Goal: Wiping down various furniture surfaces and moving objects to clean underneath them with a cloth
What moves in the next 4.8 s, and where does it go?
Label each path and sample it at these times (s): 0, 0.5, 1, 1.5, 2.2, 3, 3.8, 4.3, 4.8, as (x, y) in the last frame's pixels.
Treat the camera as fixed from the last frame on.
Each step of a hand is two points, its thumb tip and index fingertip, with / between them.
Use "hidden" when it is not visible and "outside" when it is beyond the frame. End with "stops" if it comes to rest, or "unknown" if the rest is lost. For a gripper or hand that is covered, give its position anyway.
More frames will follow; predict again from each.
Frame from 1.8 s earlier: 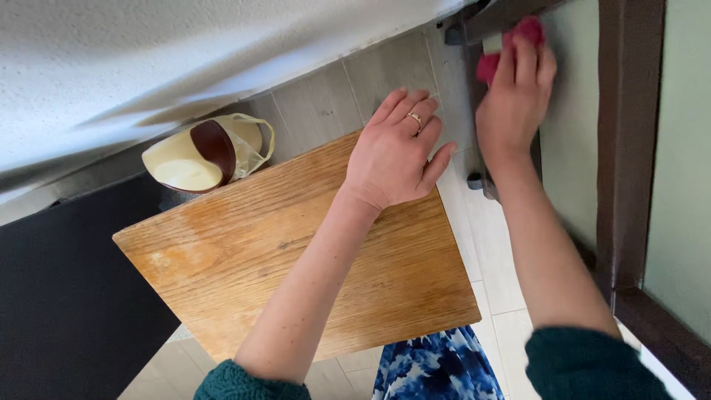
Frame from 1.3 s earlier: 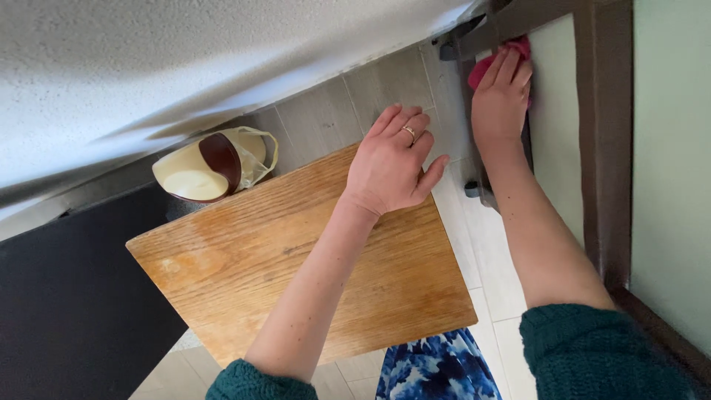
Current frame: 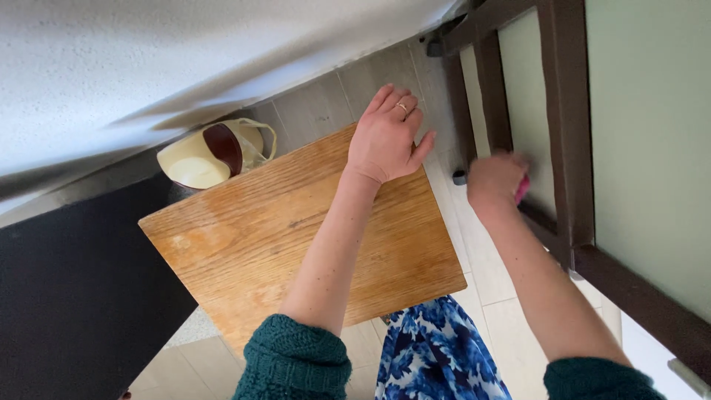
pink cloth: (515, 183) (523, 26) (521, 102) (528, 187) (531, 107) (557, 38) (557, 218) (615, 350) (603, 327)
pale green plastic drawer: (527, 111) (527, 111) (527, 111) (573, 227) (603, 324) stops
left hand: (434, 131)/(416, 121) (432, 131)/(417, 116) (432, 132)/(418, 117) (432, 130)/(418, 114) (433, 130)/(420, 114) (430, 134)/(417, 123) (475, 286)/(477, 270) (496, 336)/(496, 321) (504, 345)/(505, 329)
right hand: (488, 173)/(487, 177) (501, 65)/(505, 33) (494, 115)/(496, 85) (501, 192)/(503, 183) (499, 113)/(504, 93) (542, 65)/(562, 12) (537, 225)/(563, 197) (611, 337)/(618, 338) (603, 306)/(629, 311)

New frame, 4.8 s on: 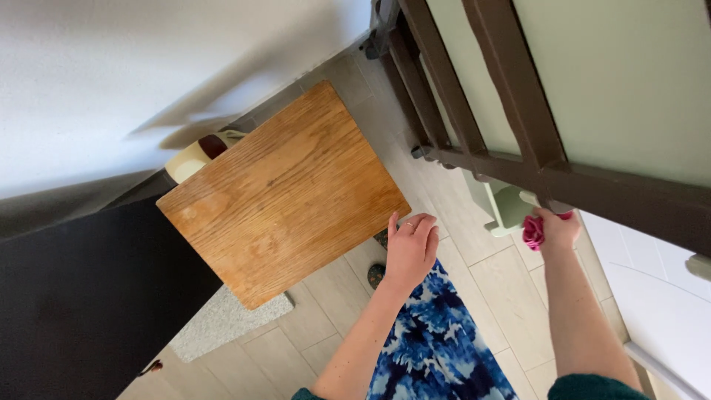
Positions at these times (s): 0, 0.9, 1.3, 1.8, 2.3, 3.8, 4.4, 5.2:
pink cloth: (539, 231) (553, 237) (523, 191) (440, 208) (415, 17) (432, 132) outside (522, 124)
pale green plastic drawer: (502, 204) (516, 211) (441, 92) (441, 92) (441, 92) (441, 92) hidden hidden
left hand: (436, 229)/(436, 220) (443, 228)/(441, 216) (446, 228)/(442, 215) (416, 222)/(413, 211) (393, 205)/(394, 195) (400, 240)/(398, 228) (414, 232)/(416, 219) (434, 231)/(433, 218)
right hand: (535, 214)/(554, 213) (544, 219)/(560, 226) (529, 202)/(534, 209) (447, 197)/(446, 189) (418, 39)/outside (441, 148)/(440, 137) outside (519, 131)/(526, 99)

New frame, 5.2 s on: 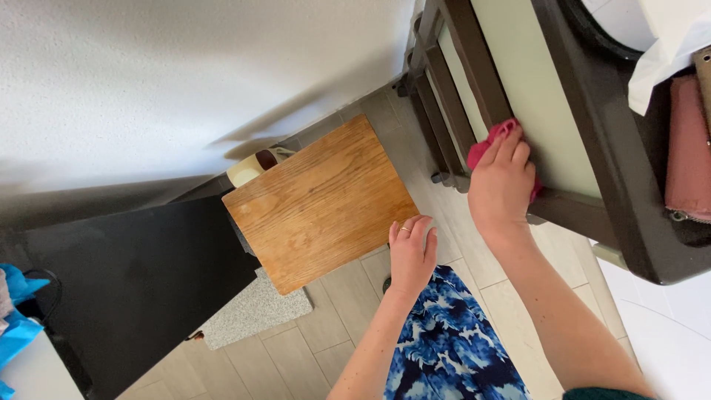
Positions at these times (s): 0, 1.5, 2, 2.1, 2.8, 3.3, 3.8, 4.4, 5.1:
pink cloth: (500, 153) (398, 177) (423, 160) (428, 147) (422, 112) (412, 144) (391, 249) (411, 372) outside
small wooden table: (320, 203) (319, 198) (345, 184) (352, 174) (345, 139) (336, 160) stops
left hand: (433, 231)/(433, 221) (246, 233)/(253, 235) (272, 230)/(270, 230) (278, 222)/(276, 221) (275, 187)/(273, 184) (313, 181)/(309, 175) (387, 275)/(374, 263) (354, 362)/(358, 325) outside
right hand: (497, 158)/(503, 136) (396, 175)/(396, 165) (422, 156)/(425, 149) (430, 146)/(432, 139) (422, 108)/(426, 104) (419, 146)/(422, 138) (416, 252)/(399, 211) (474, 385)/(469, 343) outside

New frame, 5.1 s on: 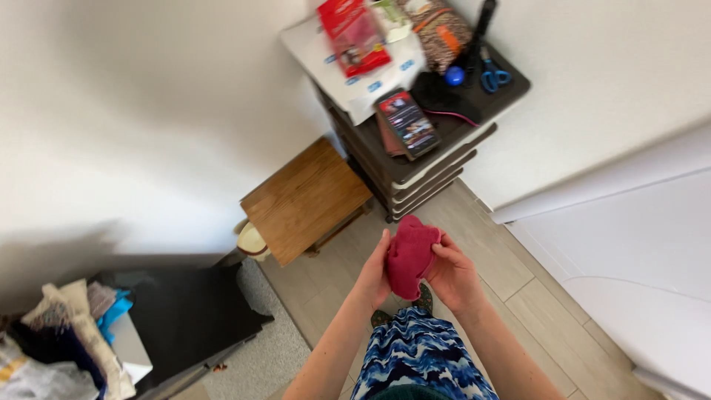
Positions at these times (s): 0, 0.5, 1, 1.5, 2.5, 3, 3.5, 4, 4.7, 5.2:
pink cloth: (410, 256) (493, 225) (467, 197) (434, 181) (509, 109) (479, 137) (434, 169) (411, 189) (449, 152) (430, 170)
left hand: (391, 232)/(408, 233) (492, 207)/(481, 206) (447, 200)/(450, 194) (434, 198)/(453, 177) (428, 195)/(441, 176) stops
right hand: (432, 249)/(428, 228) (524, 213)/(498, 204) (491, 187)/(476, 185) (433, 181)/(441, 172) (515, 108)/(515, 100) (484, 133)/(490, 129) (431, 170)/(429, 166) (407, 192)/(406, 187) (441, 154)/(451, 145) (426, 176)/(427, 166)

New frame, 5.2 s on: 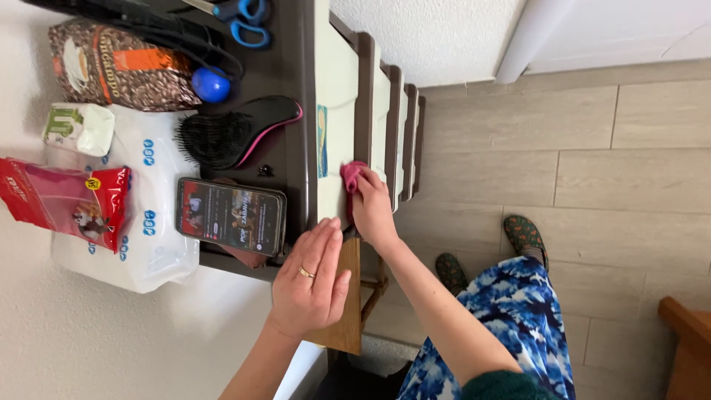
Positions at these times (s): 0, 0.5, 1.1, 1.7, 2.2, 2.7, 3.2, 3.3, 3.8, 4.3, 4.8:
pink cloth: (353, 180) (351, 172) (418, 153) (369, 54) (371, 171) (376, 218) (382, 162) (380, 156) (382, 85) (390, 77) (387, 151)
left hand: (345, 275)/(340, 235) (345, 274)/(340, 236) (362, 251)/(364, 231) (385, 210)/(368, 189) (379, 216)/(361, 190) (384, 211)/(367, 188) (391, 176)/(380, 154) stops
right hand: (356, 192)/(346, 179) (355, 189)/(344, 172) (424, 137)/(423, 124) (361, 76)/(363, 46) (364, 191)/(361, 168) (366, 257)/(365, 232) (379, 177)/(380, 162) (372, 175)/(373, 154) (378, 101)/(384, 74) (392, 96)/(386, 77) (390, 165)/(383, 153)

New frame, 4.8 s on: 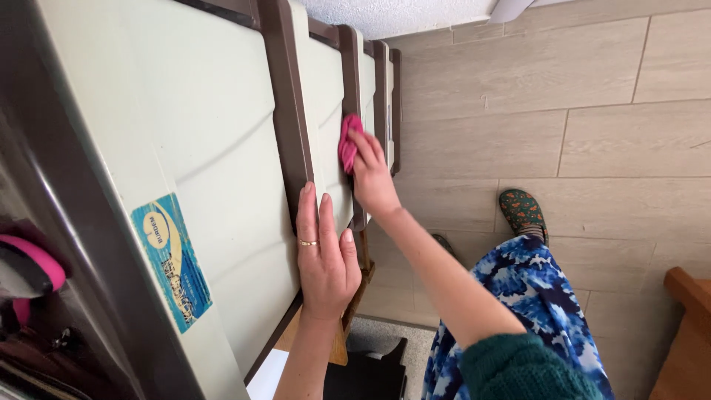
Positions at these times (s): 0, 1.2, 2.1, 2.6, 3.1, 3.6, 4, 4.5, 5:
pink cloth: (350, 142) (395, 209) (366, 125) (369, 77) (371, 71) (368, 68) (376, 60) (376, 136) (381, 194)
left hand: (344, 230)/(328, 195) (378, 223)/(369, 194) (394, 208)/(366, 181) (390, 209)/(367, 184) (392, 212)/(370, 185) stops
right hand: (355, 161)/(345, 146) (396, 202)/(395, 192) (361, 130)/(362, 107) (367, 61)/(367, 48) (368, 58)/(361, 67) (367, 68)/(363, 50) (380, 78)/(371, 60) (382, 149)/(374, 133) (383, 204)/(379, 197)

